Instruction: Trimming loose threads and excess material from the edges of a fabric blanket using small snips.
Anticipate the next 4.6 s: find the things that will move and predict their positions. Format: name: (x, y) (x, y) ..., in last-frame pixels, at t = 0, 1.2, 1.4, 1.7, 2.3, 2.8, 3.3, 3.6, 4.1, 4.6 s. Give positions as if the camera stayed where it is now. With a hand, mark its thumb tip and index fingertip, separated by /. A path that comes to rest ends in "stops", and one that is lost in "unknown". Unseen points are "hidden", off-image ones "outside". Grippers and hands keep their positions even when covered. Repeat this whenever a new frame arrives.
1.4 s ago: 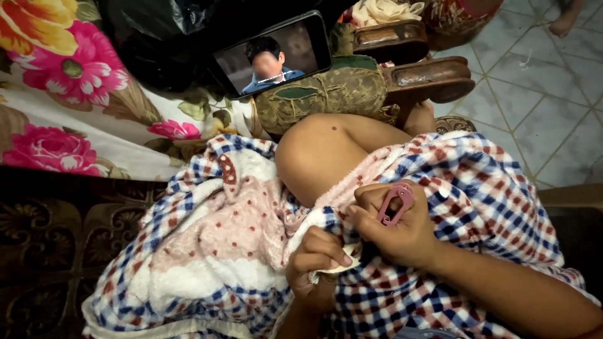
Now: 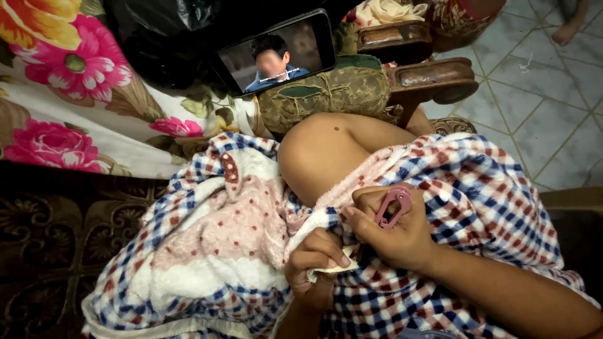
pink-handled thread snips: (387, 217) (385, 201) (382, 202) (379, 202) (381, 199) (381, 201) (375, 209) (376, 206) (368, 217) (377, 210)
left hand: (336, 265)/(329, 265) (337, 270)/(326, 267) (338, 270)/(327, 266) (337, 269)/(327, 266) (333, 268)/(323, 265) (325, 269)/(316, 264) (322, 268)/(314, 263) (318, 267)/(310, 261) (313, 267)/(305, 260) (311, 267)/(303, 260)
right hand: (348, 215)/(389, 234) (344, 202)/(381, 219) (344, 207)/(382, 221) (341, 210)/(384, 217) (342, 203)/(380, 219) (342, 205)/(379, 222) (339, 208)/(379, 224) (340, 209)/(378, 223) (333, 220)/(370, 231) (339, 206)/(372, 228)

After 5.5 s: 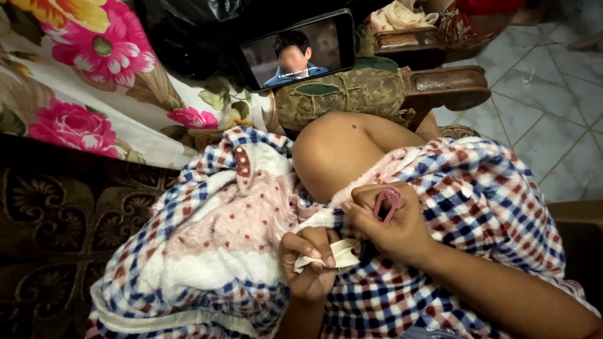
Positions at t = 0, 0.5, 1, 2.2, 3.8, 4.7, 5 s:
pink-handled thread snips: (383, 215) (390, 211) (374, 212) hidden hidden (505, 168) (505, 212)
checkered fleece blanket with cream trim: (345, 256) (344, 256) (344, 256) (355, 235) (357, 249) (408, 247) (414, 243)
left hand: (319, 262)/(312, 255) (311, 260)/(307, 253) (314, 261)/(308, 253) (351, 307)/(353, 286) (469, 285)/(497, 288) (388, 238)/(395, 249) (401, 252)/(420, 228)
right hand: (346, 211)/(376, 234) (352, 207)/(385, 227) (340, 210)/(365, 231) (531, 251)/(523, 231) unknown

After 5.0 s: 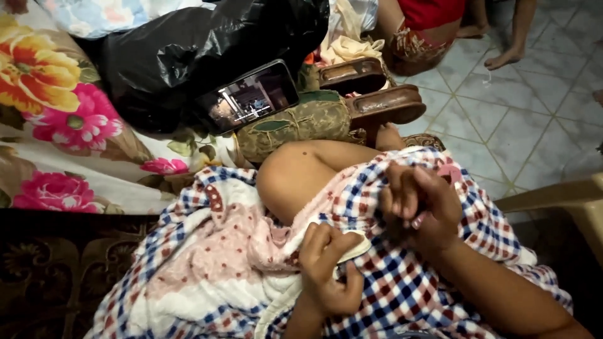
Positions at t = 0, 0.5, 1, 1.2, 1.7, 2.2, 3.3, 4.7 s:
pink-handled thread snips: (421, 215) (410, 191) (400, 199) (399, 200) (413, 203) (396, 191) (390, 193) (399, 200)
left hand: (350, 266)/(359, 242) (350, 254)/(361, 248) (346, 256)/(358, 251) (347, 254)/(358, 251) (350, 257)/(353, 254) (349, 255)/(350, 253) (348, 255)/(348, 253) (347, 253)/(343, 255)
right hand: (420, 172)/(412, 213) (377, 185)/(396, 211) (367, 194)/(386, 221) (365, 194)/(388, 221) (391, 180)/(405, 198) (364, 190)/(386, 211) (357, 193)/(381, 216) (367, 199)/(386, 221)

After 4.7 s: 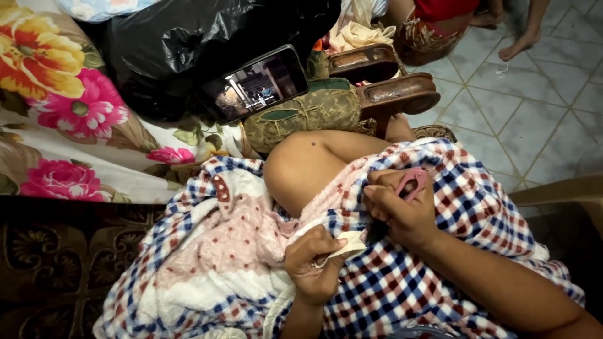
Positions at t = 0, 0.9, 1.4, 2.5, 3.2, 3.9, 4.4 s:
pink-handled thread snips: (403, 194) (398, 193) (382, 192) (377, 203) (374, 181) (379, 185) (371, 193)
left hand: (349, 248)/(345, 251) (347, 250)/(339, 252) (352, 254)/(338, 259) (344, 248)/(336, 250) (338, 249)/(329, 250) stops
right hand: (370, 193)/(390, 215) (364, 188)/(385, 215) (348, 198)/(368, 217) (381, 164)/(369, 210) (350, 166)/(359, 202) (353, 170)/(361, 207) (341, 185)/(362, 219)

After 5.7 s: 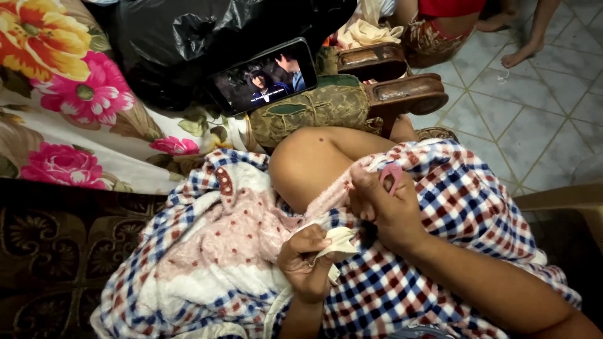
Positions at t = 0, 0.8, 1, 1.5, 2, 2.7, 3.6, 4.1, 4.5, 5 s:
pink-handled thread snips: (387, 188) (366, 197) (377, 189) (379, 188) (375, 190) (379, 191) (380, 197) (379, 192) (371, 186) (367, 189)
left hand: (336, 251)/(326, 249) (335, 251)/(325, 250) (332, 250)/(322, 249) (332, 250)/(322, 249) (331, 250)/(320, 249) (329, 251)/(319, 248) (325, 249)/(315, 247) (323, 247)/(314, 246) (301, 244)/(300, 249) (298, 245)/(301, 247)
right hand: (359, 175)/(372, 215) (338, 193)/(357, 226) (349, 182)/(364, 220) (352, 175)/(360, 215) (349, 180)/(356, 217) (351, 184)/(358, 218) (362, 164)/(365, 193) (352, 176)/(367, 209) (340, 177)/(357, 208) (335, 184)/(362, 213)

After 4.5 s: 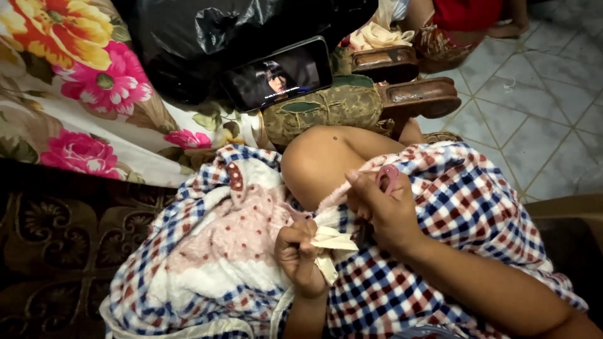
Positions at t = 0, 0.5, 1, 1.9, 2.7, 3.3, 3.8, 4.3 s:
pink-handled thread snips: (383, 188) (380, 191) (374, 197) (383, 189) (380, 193) (369, 193) (356, 201) (365, 196)
left hand: (310, 243)/(308, 248) (307, 243)/(310, 246) (306, 244)/(307, 249) (305, 243)/(306, 248) (295, 242)/(298, 245) (291, 241)/(295, 244) (296, 243)/(299, 246) (282, 245)/(293, 246)
right hand: (353, 178)/(368, 209) (348, 185)/(373, 215) (342, 190)/(365, 222) (353, 179)/(371, 212) (349, 184)/(367, 217) (339, 188)/(353, 219) (327, 204)/(348, 229) (338, 189)/(346, 217)

